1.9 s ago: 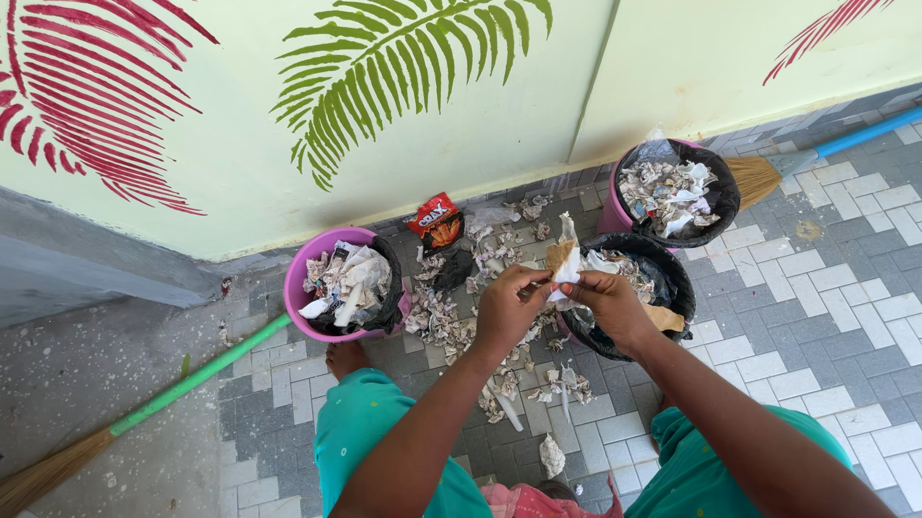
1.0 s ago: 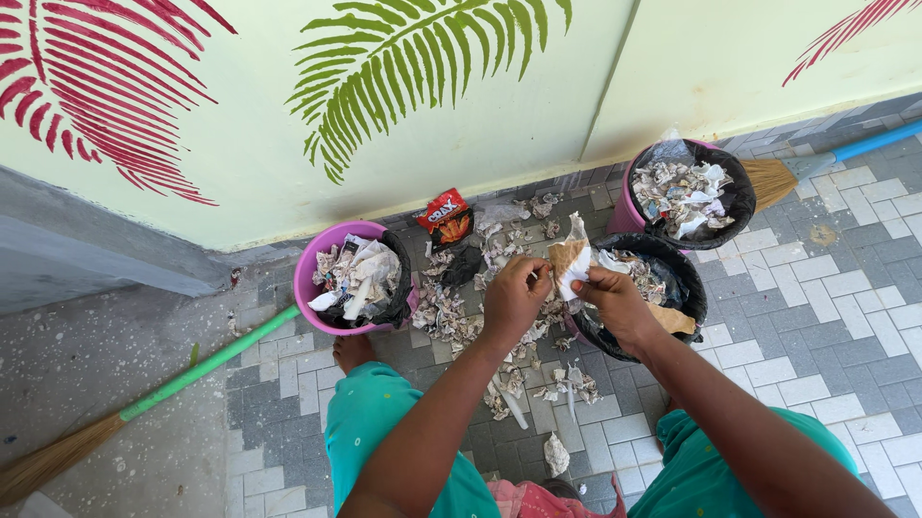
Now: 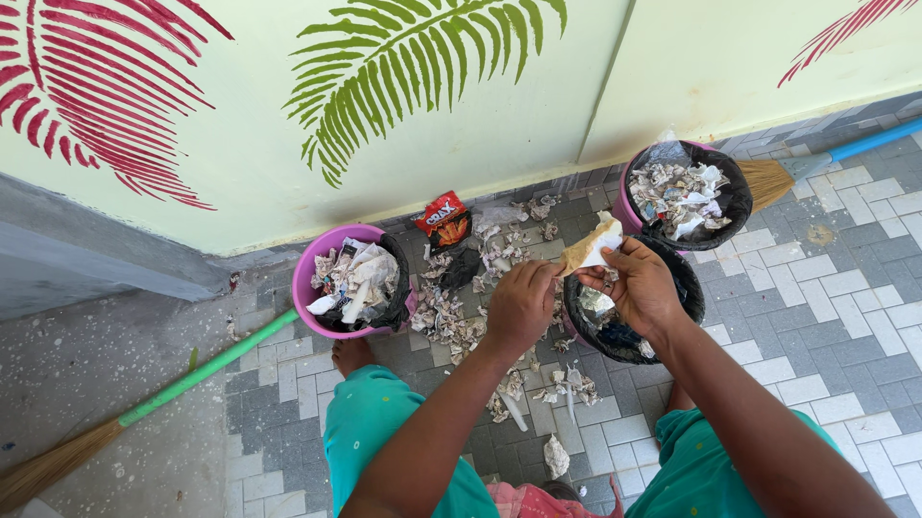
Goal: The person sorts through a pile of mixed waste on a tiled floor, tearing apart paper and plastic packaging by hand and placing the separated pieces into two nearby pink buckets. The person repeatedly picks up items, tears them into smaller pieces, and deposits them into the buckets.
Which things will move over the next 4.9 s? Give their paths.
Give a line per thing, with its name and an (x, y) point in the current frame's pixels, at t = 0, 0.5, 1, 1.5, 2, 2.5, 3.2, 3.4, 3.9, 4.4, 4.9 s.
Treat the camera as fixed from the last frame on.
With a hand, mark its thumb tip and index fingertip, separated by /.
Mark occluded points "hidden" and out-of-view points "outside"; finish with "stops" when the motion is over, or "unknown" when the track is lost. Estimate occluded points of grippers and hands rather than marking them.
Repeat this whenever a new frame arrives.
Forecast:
white label on brown paper: (592, 249) (568, 259) (560, 256) (547, 259) (545, 257) (540, 254) (543, 274) (544, 286) (551, 294) (568, 285) (537, 280)
torn brown paper strip: hidden hidden hidden hidden hidden hidden hidden hidden hidden (593, 259) (661, 229)
left hand: (560, 284)/(557, 267) (546, 271)/(548, 264) (540, 272)/(541, 264) (538, 266)/(533, 261) (541, 264)/(531, 252) (534, 263)/(528, 260) (537, 282)/(538, 256) (535, 279)/(542, 267) (544, 284)/(546, 276) (562, 303)/(565, 298) (505, 273)/(504, 270)
right hand: (608, 246)/(599, 242) (592, 257)/(614, 221) (553, 305)/(546, 268) (544, 326)/(551, 274) (564, 275)/(558, 282) (545, 296)/(551, 266) (559, 280)/(559, 262) (556, 288)/(559, 271) (564, 281)/(566, 279) (604, 237)/(603, 244) (694, 206)/(687, 216)

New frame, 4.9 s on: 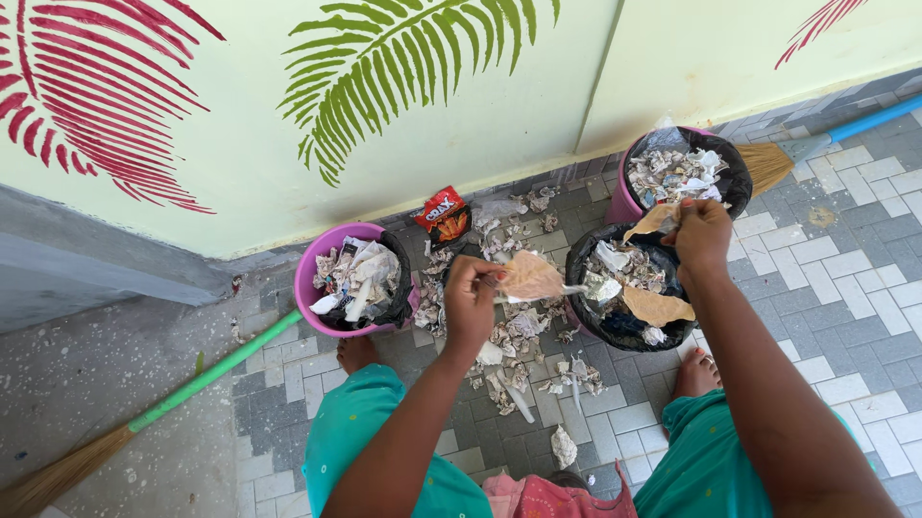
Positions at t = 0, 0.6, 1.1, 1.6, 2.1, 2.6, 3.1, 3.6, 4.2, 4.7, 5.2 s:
white label on brown paper: (532, 278) (500, 282) (523, 283) (554, 296) (577, 254) (557, 258) (541, 257) (546, 258) (559, 266) (545, 254) (549, 255)
torn brown paper strip: (653, 220) (644, 261) hidden hidden hidden hidden hidden hidden hidden hidden hidden
left hand: (499, 273)/(499, 270) (476, 275)/(477, 277) (500, 276)/(501, 277) (529, 296)/(535, 283) (552, 295)/(543, 284) (546, 290)/(551, 291) (544, 294)/(547, 292) (542, 290)/(546, 286) (540, 287)/(541, 289) (541, 280)/(547, 280) (555, 284)/(552, 285)
right hand: (685, 196)/(678, 206) (656, 247)/(666, 248) (635, 256)/(644, 246) (569, 293)/(561, 283) (585, 282)/(582, 273) (555, 298)/(557, 280) (551, 295)/(553, 281) (554, 286)/(556, 279) (568, 273)/(566, 278) (545, 275)/(544, 267) (552, 277)/(543, 272)

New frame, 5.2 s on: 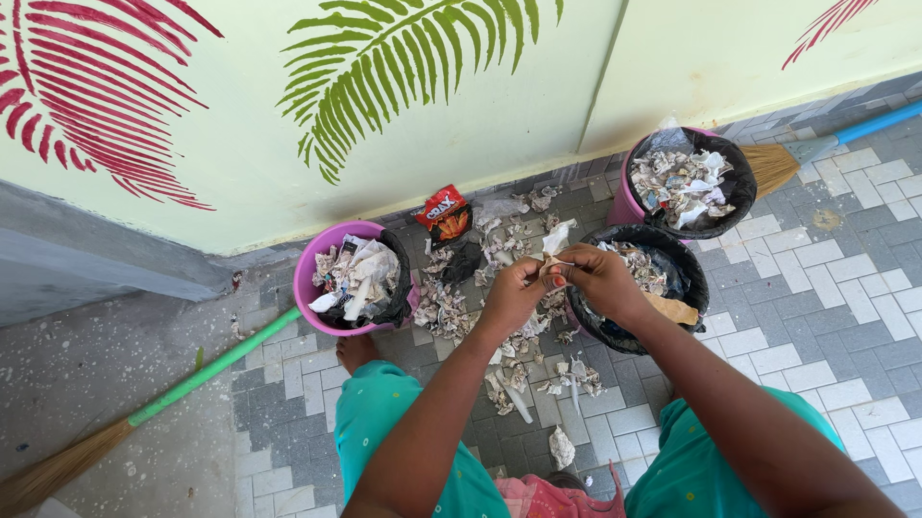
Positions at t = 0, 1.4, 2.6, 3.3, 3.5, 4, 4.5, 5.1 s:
white label on brown paper: (555, 249) (576, 262) (559, 275) (556, 287) (559, 290) (562, 320) (557, 329) (563, 292)
left hand: (560, 279)/(556, 280) (566, 285)/(554, 294) (547, 307)/(551, 303) (559, 308)/(552, 310) (557, 317)/(550, 314) (557, 344)/(552, 337) (551, 345)/(544, 333) (561, 295)/(547, 306)
right hand: (557, 271)/(549, 267) (585, 258)/(584, 261) (565, 299)/(559, 286) (564, 295)/(571, 292) (568, 302)/(575, 297) (576, 328)/(587, 320) (572, 328)/(563, 322) (574, 287)/(575, 287)

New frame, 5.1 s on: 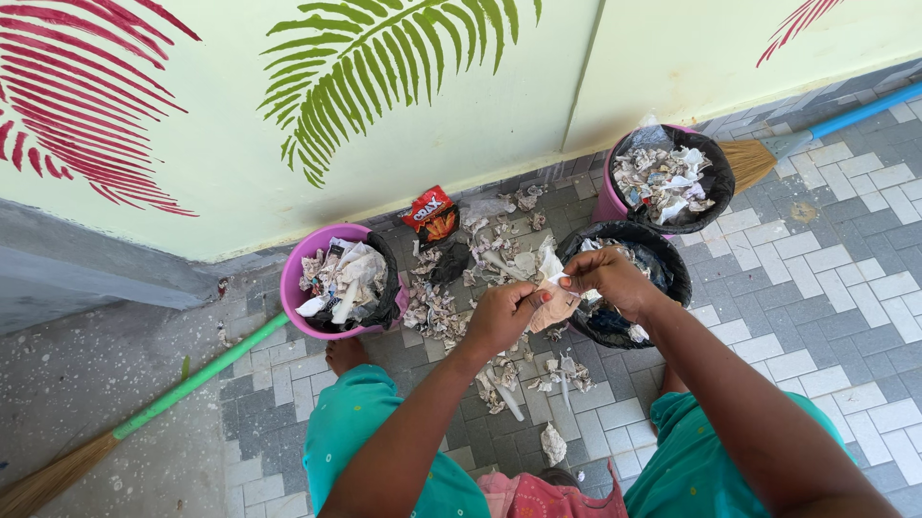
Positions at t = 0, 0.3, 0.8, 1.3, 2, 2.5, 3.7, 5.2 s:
white label on brown paper: (552, 291) (560, 278) (560, 268) (536, 255) (558, 280) (549, 282) (559, 284) (579, 286)
tan paper scrap: hidden hidden hidden hidden hidden (521, 260) (447, 248) (550, 273)
left hand: (549, 295)/(537, 305) (551, 285)/(545, 291) (548, 278)/(542, 285) (548, 279)/(544, 264) (541, 301)/(536, 284) (517, 282)/(527, 254) (460, 246)/(443, 222) (561, 278)/(559, 264)
right hand: (564, 285)/(565, 286) (572, 264)/(571, 264) (571, 249)/(569, 252) (549, 263)/(544, 266) (568, 280)/(568, 286) (562, 279)/(561, 284) (579, 291)/(572, 277) (579, 286)/(577, 269)

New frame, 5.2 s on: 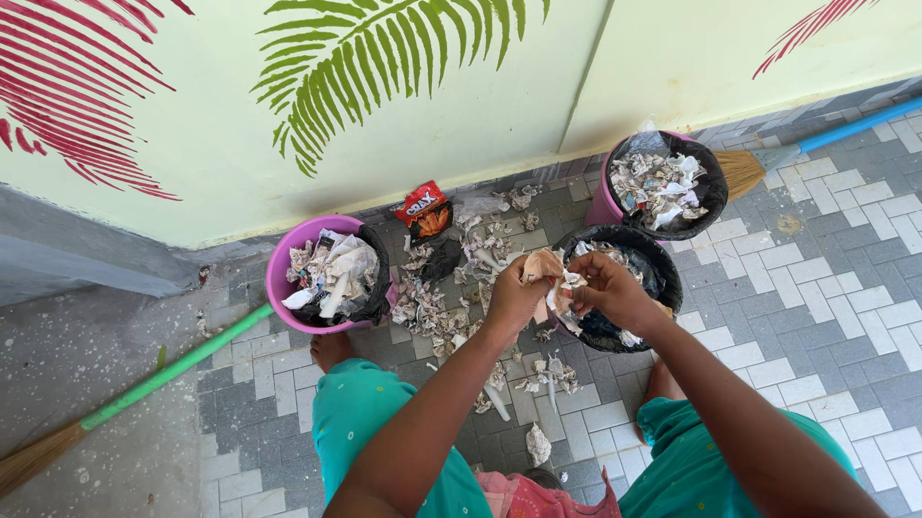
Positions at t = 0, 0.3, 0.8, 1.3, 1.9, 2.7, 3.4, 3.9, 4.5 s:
white label on brown paper: (571, 288) (572, 282) (568, 285) (557, 282) (554, 278) hidden hidden hidden hidden
tan paper scrap: (542, 275) (542, 285) (541, 283) (528, 272) (523, 269) (513, 280) (537, 309) (548, 314) (548, 303)
left hand: (553, 280)/(551, 266) (561, 286)/(559, 279) (552, 286)/(555, 280) (540, 278)/(543, 276) (535, 275)/(541, 271) (530, 288)/(527, 280) (552, 339)/(546, 295) (543, 304)/(540, 294) (534, 283)/(537, 273)
right hand: (571, 288)/(569, 272) (562, 288)/(574, 276) (556, 302)/(557, 270) (552, 293)/(546, 268) (556, 260)/(551, 274) (637, 237)/(642, 272) (544, 297)/(546, 306) (547, 296)/(552, 302) (550, 298)/(543, 300)

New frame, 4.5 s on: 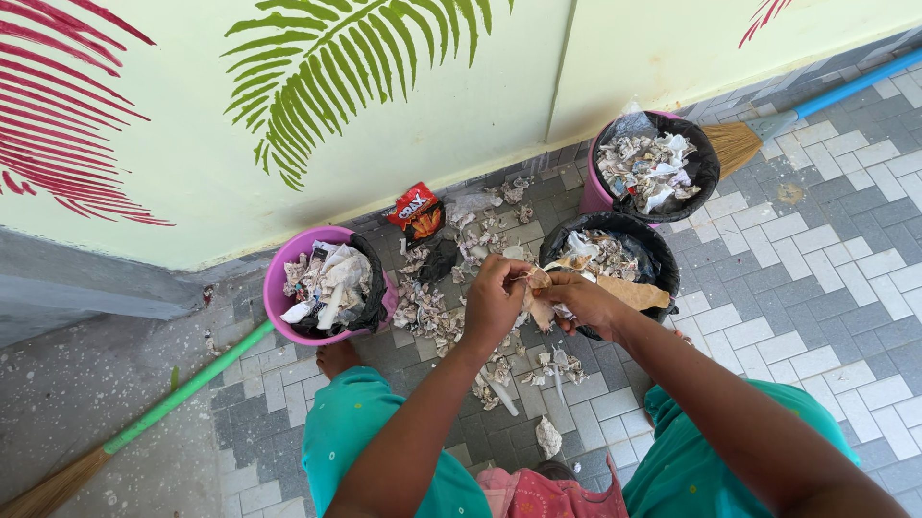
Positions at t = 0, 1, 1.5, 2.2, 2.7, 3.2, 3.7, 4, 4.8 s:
tan paper scrap: (539, 298) (546, 275) (637, 229) (655, 244) (662, 247) hidden hidden hidden hidden
large flat brown paper piece: (634, 295) (634, 295) (634, 295) (634, 295) (634, 295) (634, 295) hidden hidden (607, 295)
left hand: (523, 278)/(525, 269) (540, 281)/(537, 262) (555, 280)/(537, 239) (517, 307)/(512, 281) (513, 308)/(509, 282) (511, 309)/(506, 285) (503, 311)/(497, 279) (495, 310)/(491, 280) (490, 299)/(481, 272)
right hand: (541, 293)/(534, 295) (553, 245)/(538, 261) (640, 190)/(632, 215) (663, 222)/(677, 209) (670, 240)/(679, 203) (618, 262)/(645, 244) (586, 317)/(595, 293) (584, 310)/(588, 297) (629, 270)/(616, 259)

